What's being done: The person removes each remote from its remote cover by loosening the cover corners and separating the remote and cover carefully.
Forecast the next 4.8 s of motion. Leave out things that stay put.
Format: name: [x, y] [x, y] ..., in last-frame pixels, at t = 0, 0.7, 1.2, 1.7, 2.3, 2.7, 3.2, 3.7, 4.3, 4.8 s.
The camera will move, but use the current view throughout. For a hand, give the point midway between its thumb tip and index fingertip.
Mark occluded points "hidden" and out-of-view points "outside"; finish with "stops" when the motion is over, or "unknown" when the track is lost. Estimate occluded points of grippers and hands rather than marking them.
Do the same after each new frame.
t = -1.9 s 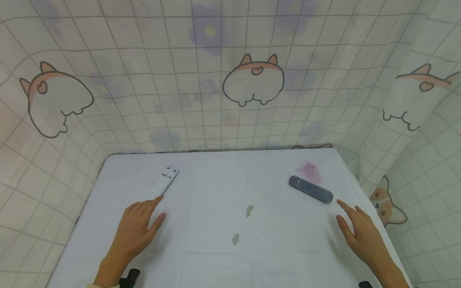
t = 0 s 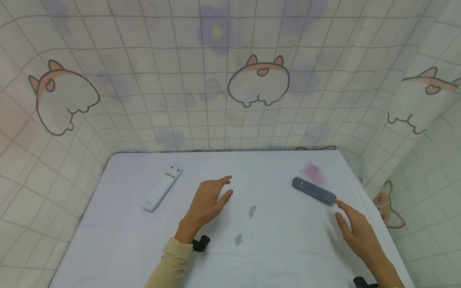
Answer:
left hand: [231, 183] [250, 180] [268, 179] [280, 180] [286, 180] [289, 178] [295, 177] [299, 179] [293, 181] [289, 182]
right hand: [331, 204] [331, 202] [332, 202] [335, 202] [332, 197] [335, 195] [336, 193] [332, 192] [326, 193] [321, 193]

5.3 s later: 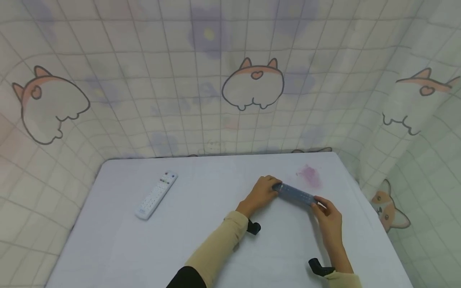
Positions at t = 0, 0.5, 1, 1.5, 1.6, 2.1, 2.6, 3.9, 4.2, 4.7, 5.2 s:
black remote in a gray-blue silicone cover: [295, 194] [287, 194] [280, 195] [275, 196] [274, 196] [265, 199] [261, 203] [249, 219] stops
left hand: [278, 185] [270, 188] [261, 191] [256, 194] [254, 195] [248, 202] [248, 209] stops
right hand: [309, 197] [302, 197] [294, 196] [289, 193] [288, 193] [279, 191] [275, 189] [255, 196] stops

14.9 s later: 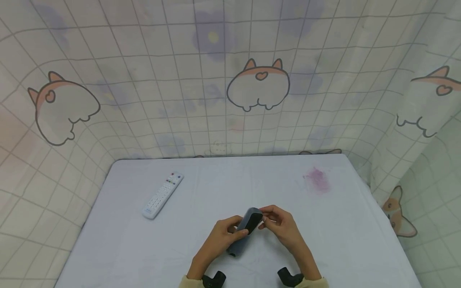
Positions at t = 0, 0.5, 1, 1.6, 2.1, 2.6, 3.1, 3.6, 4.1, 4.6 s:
black remote in a gray-blue silicone cover: [245, 231] [243, 231] [245, 231] [245, 229] [248, 225] [248, 225] stops
right hand: [257, 213] [257, 212] [259, 213] [259, 210] [261, 206] [259, 204] [258, 203] [258, 204] [256, 206] [255, 210]

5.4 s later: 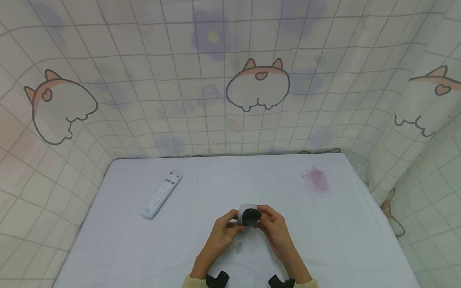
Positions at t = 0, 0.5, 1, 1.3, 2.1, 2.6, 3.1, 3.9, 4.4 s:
left hand: [245, 219] [245, 216] [240, 211] [238, 210] [237, 208] [236, 207] [236, 210] stops

